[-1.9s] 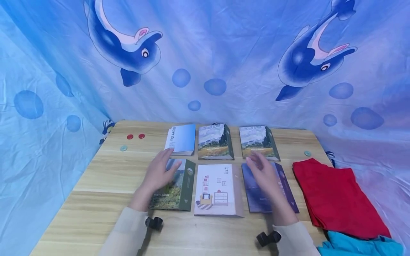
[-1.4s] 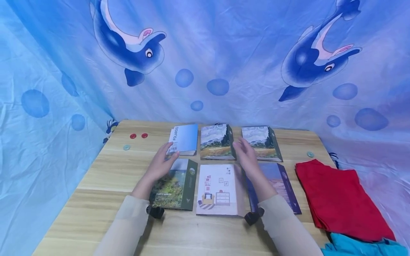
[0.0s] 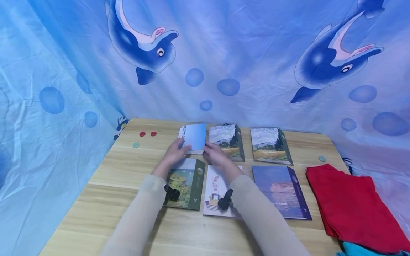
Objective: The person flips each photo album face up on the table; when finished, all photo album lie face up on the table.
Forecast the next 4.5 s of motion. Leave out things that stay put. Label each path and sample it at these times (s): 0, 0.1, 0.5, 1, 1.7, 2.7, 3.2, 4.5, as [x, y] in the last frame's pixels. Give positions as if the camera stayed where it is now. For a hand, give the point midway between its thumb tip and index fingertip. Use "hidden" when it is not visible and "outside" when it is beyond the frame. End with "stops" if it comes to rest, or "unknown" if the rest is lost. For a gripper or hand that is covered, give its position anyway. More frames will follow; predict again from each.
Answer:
light blue Polaroid photo album: [193, 138] [193, 138] [203, 135] [201, 132] [187, 134] [188, 141] stops
left hand: [182, 141] [183, 141] [192, 139] [192, 135] [173, 133] [177, 135] [200, 139] [224, 150]
right hand: [200, 145] [200, 142] [204, 139] [201, 133] [195, 144] [206, 141] [232, 136] [239, 146]

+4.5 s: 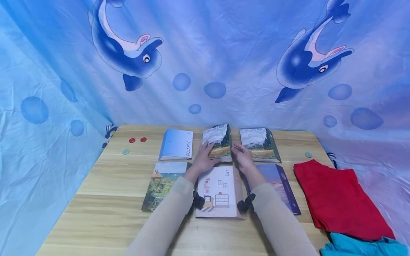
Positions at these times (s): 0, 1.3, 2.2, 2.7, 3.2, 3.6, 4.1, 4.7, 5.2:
left hand: [214, 151] [215, 144] [204, 150] [202, 144] [221, 141] [240, 143] [249, 147] [247, 148] [254, 146]
right hand: [229, 146] [225, 140] [228, 148] [233, 145] [256, 138] [274, 144] [278, 147] [275, 147] [277, 137]

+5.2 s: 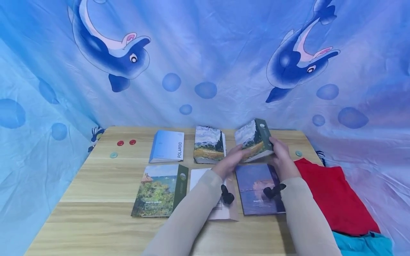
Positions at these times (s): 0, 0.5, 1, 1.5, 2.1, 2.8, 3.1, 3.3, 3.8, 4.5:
wheat field painting photo album: [254, 140] [254, 138] [250, 147] stops
left hand: [246, 146] [252, 137] [239, 145] [238, 147] [219, 147] [170, 164] [155, 173] [146, 179] [140, 183] [156, 200]
right hand: [268, 137] [262, 132] [260, 145] [263, 146] [257, 145] [221, 163] [200, 174] [186, 180] [172, 187] [173, 187]

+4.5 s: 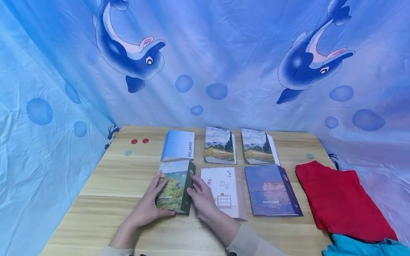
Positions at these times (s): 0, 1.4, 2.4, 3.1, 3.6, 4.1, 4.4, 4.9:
green coastal painting photo album: [175, 187] [177, 179] [173, 182] stops
left hand: [168, 196] [165, 179] [150, 181] [170, 175] [205, 185] [227, 202] [227, 206] [224, 199]
right hand: [184, 184] [180, 180] [180, 181] [196, 172] [222, 170] [234, 178] stops

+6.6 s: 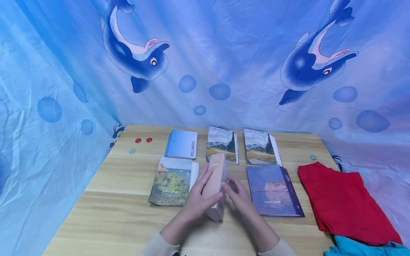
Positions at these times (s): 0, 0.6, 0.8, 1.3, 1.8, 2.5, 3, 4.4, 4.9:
purple seascape photo album: [274, 191] [274, 191] [274, 191] [274, 191] [274, 191] [274, 191] [271, 190] [279, 187] [263, 185]
left hand: [214, 181] [203, 177] [205, 178] [204, 176] [209, 176] [243, 184] [270, 196] [275, 198] [263, 183]
right hand: [221, 181] [223, 182] [225, 181] [227, 180] [232, 177] [266, 173] [284, 183] [291, 179] [269, 180]

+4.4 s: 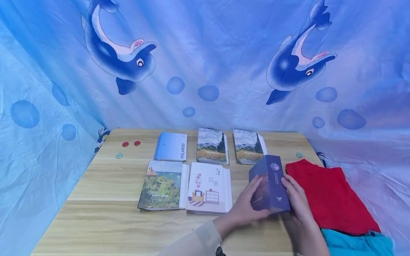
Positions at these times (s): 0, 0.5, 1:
purple seascape photo album: [269, 184] [254, 183] [256, 188]
left hand: [266, 196] [254, 181] [241, 178]
right hand: [280, 176] [259, 178] [262, 181]

